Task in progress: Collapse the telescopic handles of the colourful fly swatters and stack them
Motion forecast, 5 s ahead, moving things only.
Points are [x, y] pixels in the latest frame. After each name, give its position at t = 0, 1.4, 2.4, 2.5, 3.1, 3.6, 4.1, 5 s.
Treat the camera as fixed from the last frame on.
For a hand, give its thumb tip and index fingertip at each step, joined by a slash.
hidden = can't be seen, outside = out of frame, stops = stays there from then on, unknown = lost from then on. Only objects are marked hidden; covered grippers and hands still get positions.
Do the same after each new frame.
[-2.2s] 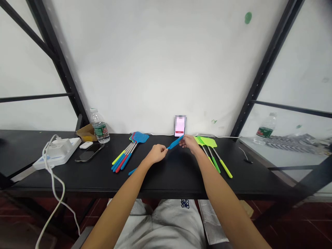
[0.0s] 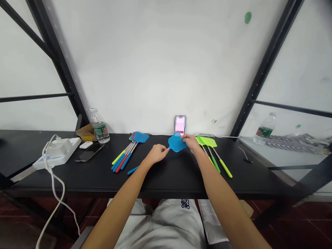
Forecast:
metal telescopic swatter rod: [168, 149] hidden [172, 143] [171, 143] [178, 142] [177, 149] [173, 157] [172, 160]
blue fly swatter handle grip: [133, 170] [134, 167] hidden hidden [162, 149] [160, 150] stops
left hand: [169, 149]/[163, 156] [164, 148]/[165, 144] [168, 146]/[166, 151] [168, 146]/[166, 151] [164, 150]/[164, 150] [160, 152]/[161, 148] [159, 151]/[156, 149] [159, 151]/[156, 149]
right hand: [184, 140]/[181, 138] [164, 144]/[166, 152] [172, 137]/[175, 145] [174, 136]/[177, 144] [182, 134]/[183, 141] [178, 139]/[177, 144] [170, 147]/[173, 152] [169, 160]/[172, 158]

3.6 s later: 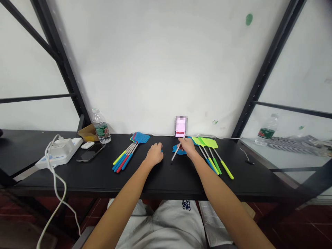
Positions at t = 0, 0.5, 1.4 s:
metal telescopic swatter rod: [177, 149] [174, 157] [173, 161]
right hand: [179, 139]/[178, 144] [171, 148]/[174, 153] [169, 160]/[173, 158]

